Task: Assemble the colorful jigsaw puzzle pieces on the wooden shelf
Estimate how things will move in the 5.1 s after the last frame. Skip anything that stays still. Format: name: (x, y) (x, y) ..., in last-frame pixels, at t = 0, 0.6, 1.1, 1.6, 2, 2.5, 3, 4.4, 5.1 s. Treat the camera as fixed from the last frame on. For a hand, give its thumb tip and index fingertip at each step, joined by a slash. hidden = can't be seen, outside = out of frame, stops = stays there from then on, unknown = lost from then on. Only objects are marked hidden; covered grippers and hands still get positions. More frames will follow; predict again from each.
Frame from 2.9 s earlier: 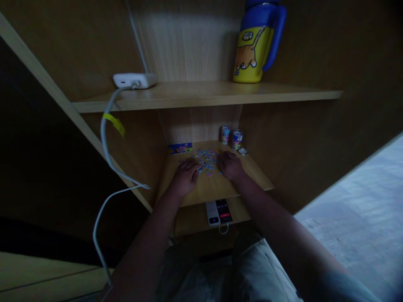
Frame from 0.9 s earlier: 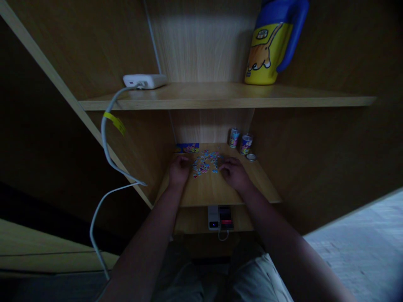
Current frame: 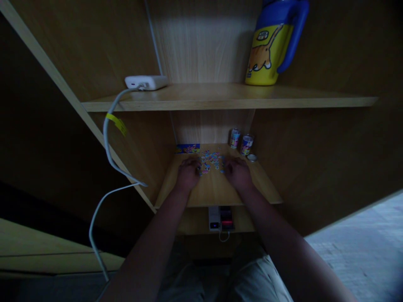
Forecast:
left hand: (202, 168)/(200, 165) (199, 171)/(205, 172) (208, 176)/(213, 177) (207, 172)/(212, 171) (209, 176)/(214, 175) (202, 169)/(204, 171) (207, 174)/(214, 172) (202, 171)/(206, 172) (203, 171)/(207, 173)
right hand: (229, 167)/(226, 166) (229, 165)/(228, 163) (215, 170)/(213, 161) (217, 168)/(217, 163) (214, 171)/(213, 162) (228, 163)/(227, 163) (223, 167)/(217, 164) (234, 164)/(233, 163) (232, 164)/(232, 164)

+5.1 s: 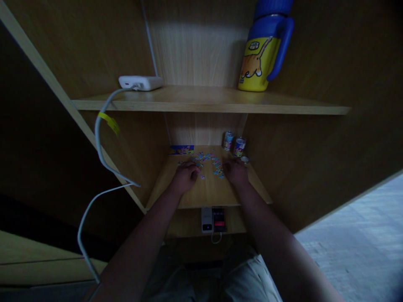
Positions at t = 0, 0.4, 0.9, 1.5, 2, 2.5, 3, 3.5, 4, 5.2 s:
left hand: (196, 172)/(200, 175) (199, 176)/(203, 178) (198, 178)/(206, 181) stops
right hand: (225, 166)/(225, 165) (224, 166)/(225, 165) (211, 173)/(212, 174) (209, 178)/(207, 179) stops

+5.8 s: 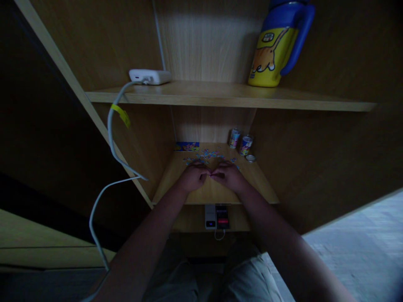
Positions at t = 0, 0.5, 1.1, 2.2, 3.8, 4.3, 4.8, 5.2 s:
pink puzzle piece: (210, 174) (210, 174) (210, 174) (207, 165) hidden hidden hidden hidden
left hand: (205, 174)/(213, 177) (205, 174)/(213, 175) (205, 174)/(212, 176) (206, 169)/(207, 169) (186, 157)/(183, 155) (189, 158)/(186, 156) stops
right hand: (211, 177)/(212, 177) (211, 177)/(212, 177) (212, 175)/(212, 176) (233, 164)/(232, 164) (226, 166)/(224, 167) (235, 165)/(233, 162) stops

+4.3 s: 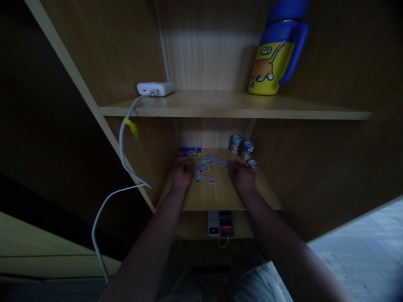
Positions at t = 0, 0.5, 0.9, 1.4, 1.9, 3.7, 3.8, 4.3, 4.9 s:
left hand: (192, 163)/(189, 162) (193, 163)/(191, 161) (194, 163)/(192, 163) (190, 163)/(188, 165) (188, 164)/(187, 166) (201, 167)/(198, 165) (203, 170)/(201, 167) (205, 174)/(203, 175) (207, 175)/(204, 174)
right hand: (237, 170)/(236, 167) (237, 171)/(236, 166) (237, 169)/(235, 168) (236, 169)/(235, 167) (236, 170)/(234, 169) (227, 173)/(223, 174) (220, 179)/(217, 182) (216, 181)/(212, 182) (216, 180)/(211, 180)

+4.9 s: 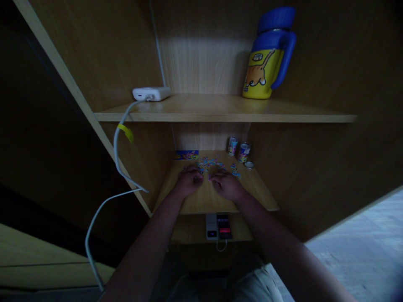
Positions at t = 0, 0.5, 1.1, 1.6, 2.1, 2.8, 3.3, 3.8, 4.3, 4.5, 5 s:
magenta puzzle piece: (202, 177) (203, 178) (206, 177) (205, 174) (206, 178) (209, 179) stops
left hand: (204, 178)/(201, 177) (202, 180)/(204, 182) (205, 177)/(209, 176) (206, 176)/(206, 170) (206, 176)/(207, 169) (203, 181)/(213, 182) (204, 181)/(213, 182) (205, 181)/(212, 183) (204, 181)/(213, 183) (204, 181)/(213, 183) (201, 180)/(212, 179)
right hand: (214, 182)/(208, 183) (213, 182)/(209, 183) (209, 181)/(209, 182) (210, 182)/(207, 179) (209, 184)/(208, 181) (211, 185)/(211, 184) (210, 185)/(211, 183) (210, 185)/(210, 184) (211, 185)/(210, 184) (211, 184)/(211, 184) (229, 169)/(225, 167)

